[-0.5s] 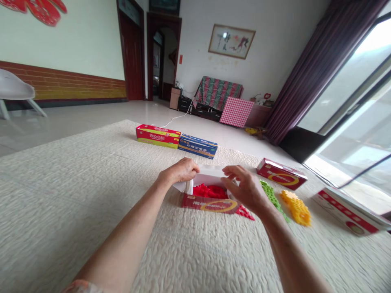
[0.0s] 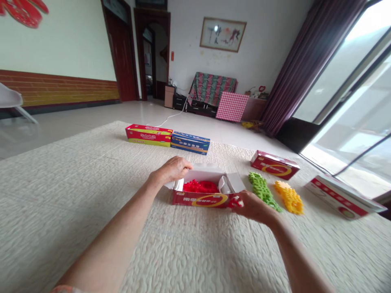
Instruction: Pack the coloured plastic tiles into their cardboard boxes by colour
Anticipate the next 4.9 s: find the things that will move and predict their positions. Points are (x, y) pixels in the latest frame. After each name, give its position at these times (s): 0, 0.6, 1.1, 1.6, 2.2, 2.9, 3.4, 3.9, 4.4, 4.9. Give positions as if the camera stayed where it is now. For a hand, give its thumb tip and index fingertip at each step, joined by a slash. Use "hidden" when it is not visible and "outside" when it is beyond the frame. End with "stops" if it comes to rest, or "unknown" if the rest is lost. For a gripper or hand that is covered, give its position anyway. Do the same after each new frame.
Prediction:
dark red cardboard box: (200, 191) (202, 190) (203, 190) (201, 190) (213, 192) (221, 195) stops
red triangular tile: (236, 202) (225, 175) hidden hidden hidden hidden hidden hidden hidden hidden
right hand: (236, 207)/(235, 206) (226, 178)/(223, 172) (239, 169)/(239, 163) (244, 181)/(234, 178) (239, 182)/(236, 172) (254, 178)/(240, 174) (246, 191)/(238, 181) (243, 192)/(238, 183) (245, 185)/(238, 184) (239, 186)/(232, 182)

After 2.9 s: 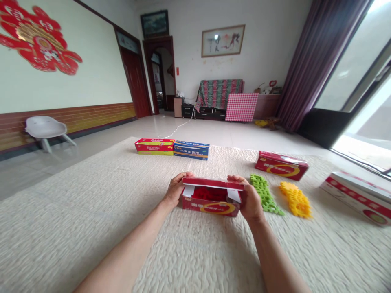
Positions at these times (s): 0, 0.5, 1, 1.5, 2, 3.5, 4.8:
dark red cardboard box: (211, 198) (210, 199) (210, 198) (210, 199) (209, 199) (209, 193) (211, 181)
left hand: (192, 180)/(191, 175) (193, 180)/(194, 176) (186, 176)/(192, 173) (192, 183)/(196, 176) (190, 183)/(196, 178) (191, 186)/(193, 175) (194, 192)/(188, 172)
right hand: (242, 180)/(231, 177) (232, 193)/(227, 183) (231, 194)/(227, 185) (233, 187)/(228, 187) (226, 188)/(223, 185) (223, 207)/(219, 182) (227, 194)/(230, 181)

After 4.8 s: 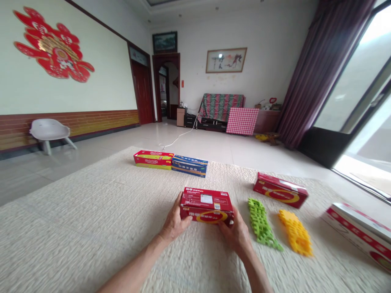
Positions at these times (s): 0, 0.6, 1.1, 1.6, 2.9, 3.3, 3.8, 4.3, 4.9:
dark red cardboard box: (206, 206) (213, 190) (224, 175) (226, 171) stops
dark red cardboard box: (280, 190) (280, 190) (280, 190) (280, 190) (219, 201) (219, 204) (219, 205) stops
left hand: (188, 216)/(184, 193) (194, 201)/(194, 195) (207, 183)/(208, 179) (210, 187)/(215, 182) (201, 196)/(198, 188) (201, 201)/(200, 187) (201, 201)/(198, 185) (204, 201)/(200, 186) (204, 201)/(201, 186)
right hand: (222, 221)/(227, 205) (226, 198)/(230, 195) (232, 181)/(235, 178) (236, 180)/(240, 175) (240, 205)/(242, 198) (239, 215)/(241, 200) (239, 209)/(237, 197) (236, 211)/(229, 197) (238, 196)/(234, 194)

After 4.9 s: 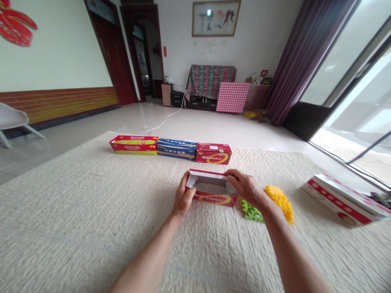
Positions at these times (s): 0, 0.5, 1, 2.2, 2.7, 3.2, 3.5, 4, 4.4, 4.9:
dark red cardboard box: (211, 188) (212, 187) (213, 187) (213, 172) stops
green triangular tile: (253, 216) (253, 216) (253, 216) (253, 216) (253, 216) (255, 217) (254, 218) (249, 227) stops
left hand: (193, 187)/(189, 170) (194, 188)/(190, 171) (194, 186)/(193, 171) (197, 169)/(195, 161) stops
right hand: (228, 179)/(224, 177) (233, 171)/(235, 171) (228, 184)/(228, 172) (250, 169)/(246, 165) (258, 195)/(253, 196) (265, 219)/(264, 221) (265, 220)/(266, 225) (260, 215)/(263, 218) (251, 209)/(249, 202) (250, 216)/(246, 205)

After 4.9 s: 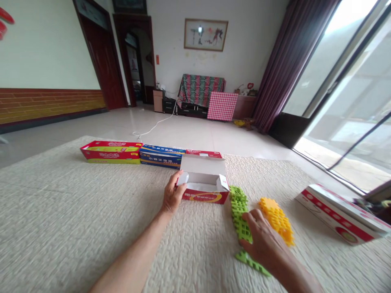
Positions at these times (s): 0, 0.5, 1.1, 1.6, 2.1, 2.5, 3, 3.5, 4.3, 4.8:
green square tile: (244, 228) (228, 194) (198, 184) (192, 191) stops
left hand: (184, 184)/(183, 172) (185, 186)/(178, 169) (185, 187)/(179, 170) (185, 187)/(180, 170) (184, 185)/(181, 171) (182, 186)/(182, 172) (182, 186)/(182, 171) (185, 186)/(182, 171) (176, 179)/(180, 165) (172, 179)/(180, 177)
right hand: (245, 238)/(240, 223) (223, 200)/(225, 187) (198, 189)/(198, 178) (209, 184)/(203, 185) (198, 189)/(184, 182) (207, 191)/(206, 195) (204, 194)/(204, 191) (215, 179)/(215, 174) (227, 183)/(224, 175) (226, 183)/(226, 173)

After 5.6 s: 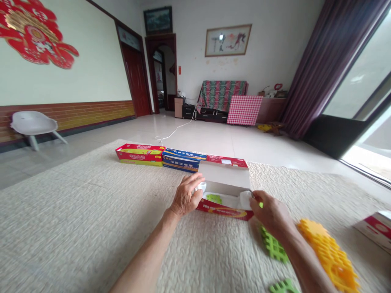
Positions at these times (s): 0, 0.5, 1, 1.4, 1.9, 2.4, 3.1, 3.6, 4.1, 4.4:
green square tile: (276, 247) (276, 247) (276, 247) (276, 247) (276, 247) (276, 247) (276, 250) (269, 266) (264, 254) (227, 200)
left hand: (200, 189)/(207, 180) (200, 194)/(206, 182) (205, 194)/(210, 182) stops
right hand: (253, 198)/(250, 198) (254, 199)/(253, 196) (254, 198)/(253, 196) (255, 198)/(253, 196) (284, 212)/(276, 212) (285, 244)/(276, 232) (286, 249)/(277, 240) (270, 268)/(261, 253) (266, 261)/(256, 239) (231, 208)/(228, 195)

